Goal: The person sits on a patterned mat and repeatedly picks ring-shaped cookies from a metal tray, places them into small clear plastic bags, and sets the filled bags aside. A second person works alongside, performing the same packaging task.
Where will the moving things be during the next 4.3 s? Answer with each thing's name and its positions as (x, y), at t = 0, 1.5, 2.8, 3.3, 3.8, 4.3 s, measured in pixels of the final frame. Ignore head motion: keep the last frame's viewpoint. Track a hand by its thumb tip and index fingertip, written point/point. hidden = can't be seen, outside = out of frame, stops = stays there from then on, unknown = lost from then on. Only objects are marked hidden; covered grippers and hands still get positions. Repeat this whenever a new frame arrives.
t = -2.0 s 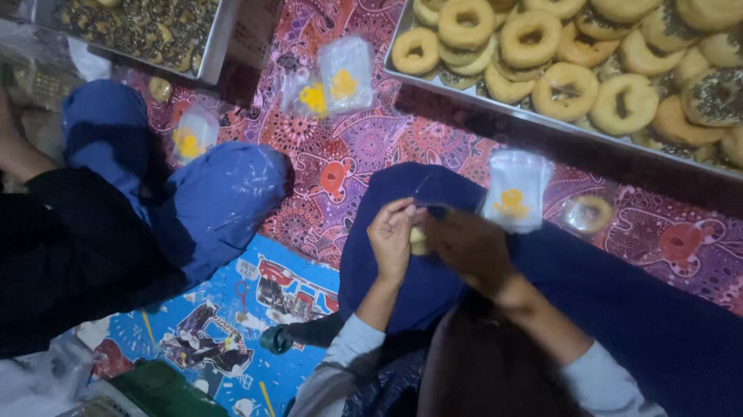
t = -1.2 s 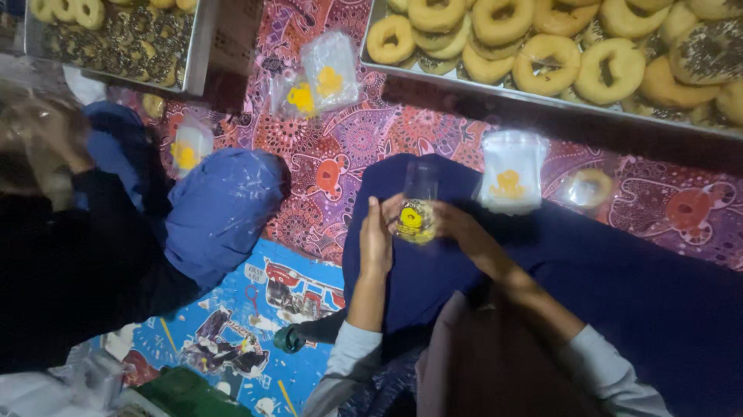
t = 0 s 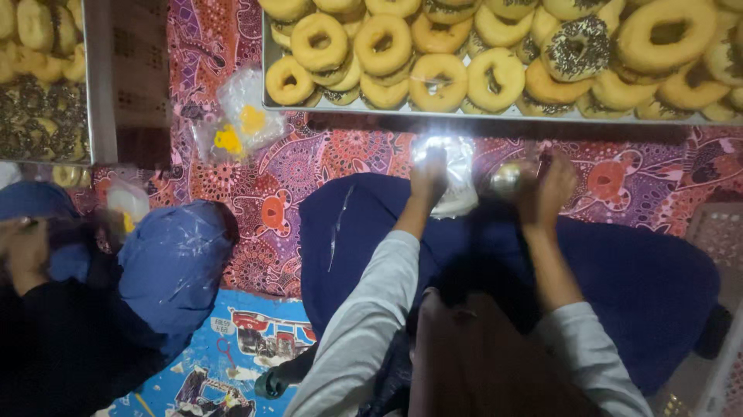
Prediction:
sprinkled ring cookie: (577, 49) (494, 163) (353, 253) (360, 238) (367, 250) (380, 238)
clear bag with yellow logo: hidden (411, 107) (351, 247) (358, 230) (366, 244) (380, 234)
left hand: (443, 164)/(444, 150) (379, 93)/(398, 83) (343, 226)/(351, 219) (337, 242)/(337, 224) (339, 228)/(350, 223) (362, 246)/(365, 254)
right hand: (522, 159)/(543, 148) (476, 198)/(499, 131) (354, 248)/(346, 234) (396, 236)/(388, 208) (378, 232)/(371, 221) (402, 231)/(411, 238)

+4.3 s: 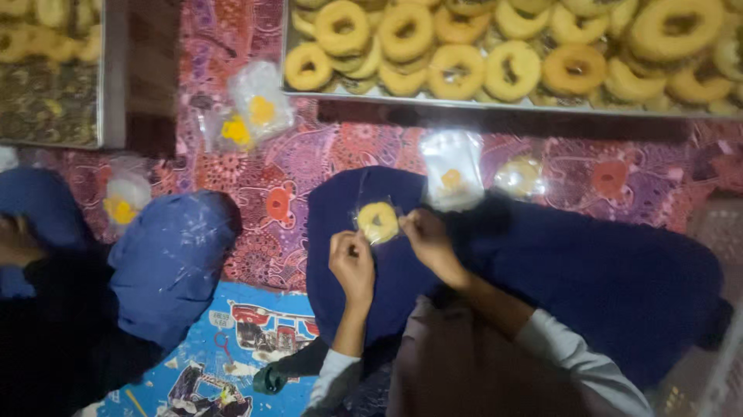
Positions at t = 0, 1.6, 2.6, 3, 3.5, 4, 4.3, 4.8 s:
golden-brown ring cookie: (574, 70) (574, 70) (574, 70) (545, 42) (448, 124) (388, 141) (357, 228) (356, 233)
clear bag with yellow logo: hidden hidden (488, 108) (415, 101) (414, 99) (384, 141) (351, 227) (347, 229)
left hand: (361, 227)/(363, 235) (420, 135)/(421, 128) (448, 153)/(450, 132) (383, 90)/(390, 88) (369, 100)/(396, 72) (436, 202)/(424, 166) (347, 205)/(358, 197) (357, 217)/(363, 205)
right hand: (399, 216)/(407, 223) (726, 292)/(710, 283) (469, 152)/(472, 136) (519, 59)/(560, 10) (447, 160)/(480, 117) (425, 166)/(418, 130) (375, 225)/(372, 222) (376, 196)/(363, 180)

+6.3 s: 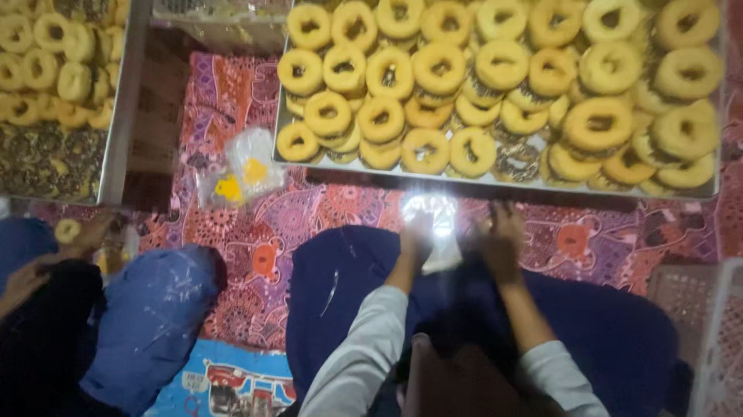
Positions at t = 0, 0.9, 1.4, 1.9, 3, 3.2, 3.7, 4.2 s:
pale ring cookie: (472, 152) (472, 152) (422, 211) (383, 202) (348, 285) (345, 303) (336, 282) (345, 290)
clear bag with yellow logo: hidden (408, 199) (384, 188) (372, 188) (346, 284) (342, 300) (335, 280) (344, 290)
left hand: (428, 228)/(433, 213) (389, 183)/(381, 180) (352, 183)/(366, 161) (405, 243)/(346, 225) (335, 279)/(334, 273) (327, 279)/(332, 275) (326, 278)/(331, 268) (322, 271)/(333, 265)
right hand: (477, 221)/(493, 205) (447, 194)/(459, 175) (419, 237)/(448, 195) (402, 220)/(411, 189) (365, 276)/(360, 267) (350, 292)/(346, 285) (377, 250)/(376, 237) (363, 268)/(354, 260)

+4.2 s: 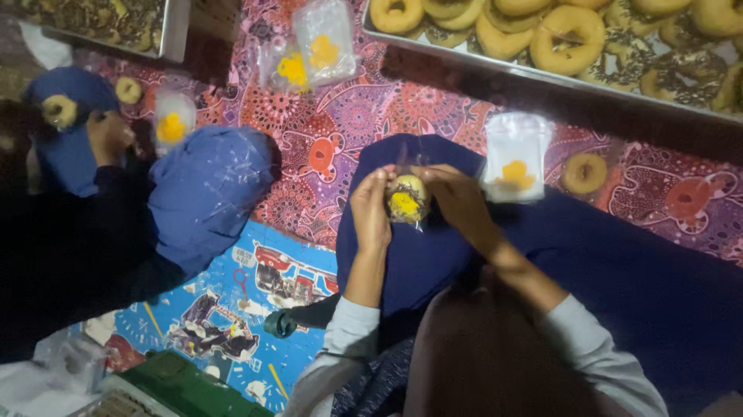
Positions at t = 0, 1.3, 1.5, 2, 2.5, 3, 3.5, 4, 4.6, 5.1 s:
pale ring cookie: (406, 197) (596, 164) stops
ring cookie: (568, 41) (568, 41) (568, 41) (568, 41) (566, 32) (551, 149) (522, 105) (483, 139) (429, 166) (409, 208)
clear bag with yellow logo: (406, 197) (596, 164) stops
clear bag with yellow logo: hidden hidden hidden (533, 132) (453, 98) (452, 100) (489, 83) (456, 129) (422, 160) (410, 204)
left hand: (383, 173)/(394, 169) (514, 153)/(519, 140) (514, 158)/(521, 145) (526, 160)/(519, 143) (435, 90)/(430, 81) (425, 84)/(451, 76) (527, 121)/(524, 98) (458, 139)/(421, 117) (454, 206)/(442, 176) (388, 186)/(399, 184)
right hand: (431, 177)/(420, 167) (599, 160)/(618, 145) (567, 153)/(587, 137) (532, 157)/(537, 142) (532, 58)/outside (540, 155)/(564, 130) (529, 141)/(546, 102) (493, 163)/(497, 122) (456, 179)/(454, 165) (469, 163)/(465, 151)

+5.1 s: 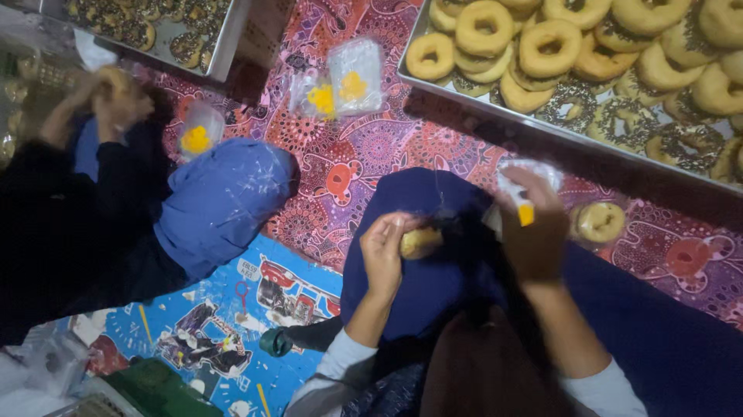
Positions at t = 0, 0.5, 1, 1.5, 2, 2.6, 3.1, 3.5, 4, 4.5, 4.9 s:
pale ring cookie: (600, 221) (600, 221) (600, 221) (600, 221) (600, 221) (600, 221) (600, 221) (607, 211) (588, 220) (656, 254) hidden
ring cookie: (420, 242) (421, 236) (427, 231) (428, 237) (438, 234) (433, 258) (471, 237) (497, 230) (529, 221) (568, 237) hidden
clear bag with yellow logo: (600, 221) (600, 221) (600, 221) (600, 221) (600, 221) (600, 221) (600, 221) (607, 211) (589, 223) (656, 254) hidden
clear bag with yellow logo: (420, 239) (420, 233) (427, 226) (428, 232) (439, 228) (432, 251) (478, 239) (509, 231) (547, 221) (607, 246) hidden
left hand: (401, 219)/(411, 218) (415, 219)/(423, 211) (387, 218)/(386, 208) (415, 220)/(418, 218) (426, 217)/(429, 211) (406, 256)/(408, 259) (475, 259)/(469, 234) (573, 209)/(579, 196) (548, 201)/(560, 197) (606, 244)/(610, 224) (531, 199)/(523, 185)
right hand: (480, 205)/(477, 194) (429, 222)/(422, 200) (428, 241)/(423, 221) (443, 212)/(433, 209) (454, 198)/(446, 200) (469, 240)/(470, 240) (503, 240)/(505, 231) (604, 214)/(606, 209) (624, 229)/(627, 222) (633, 279)/(655, 243) (654, 272)/(704, 259)

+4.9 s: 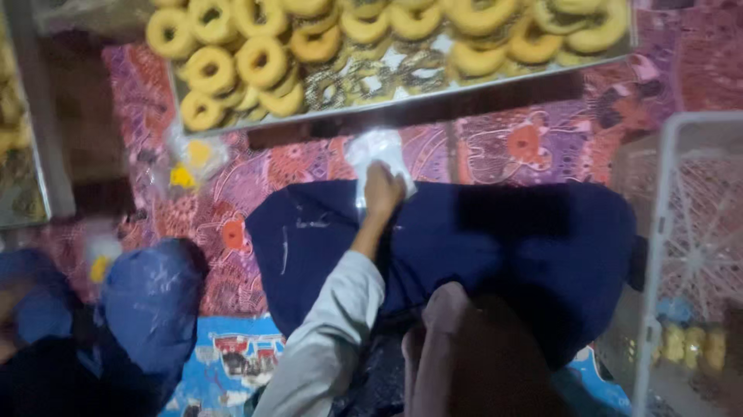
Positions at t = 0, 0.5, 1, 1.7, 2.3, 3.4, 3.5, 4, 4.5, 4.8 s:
large ring cookie: (485, 7) (485, 7) (485, 7) (484, 10) (390, 145) (303, 278) (299, 274) (298, 262) (288, 237) (342, 227)
clear bag with yellow logo: hidden hidden (380, 165) (368, 90) (355, 107) (313, 270) (311, 265) (309, 252) (298, 234) (349, 225)
left hand: (403, 173)/(390, 165) (385, 175)/(386, 168) (365, 151)/(356, 139) (332, 80)/(348, 79) (316, 106)/(338, 79) (299, 248)/(304, 244) (302, 249)/(307, 241) (290, 260)/(290, 255) (293, 259)/(297, 258) (332, 240)/(332, 244)
right hand: (505, 189)/(534, 158) (453, 173)/(471, 147) (392, 175)/(385, 155) (476, 49)/outside (386, 168)/(414, 117) (313, 259)/(317, 256) (306, 257)/(299, 251) (336, 256)/(326, 227) (327, 228)/(327, 230) (378, 223)/(377, 219)

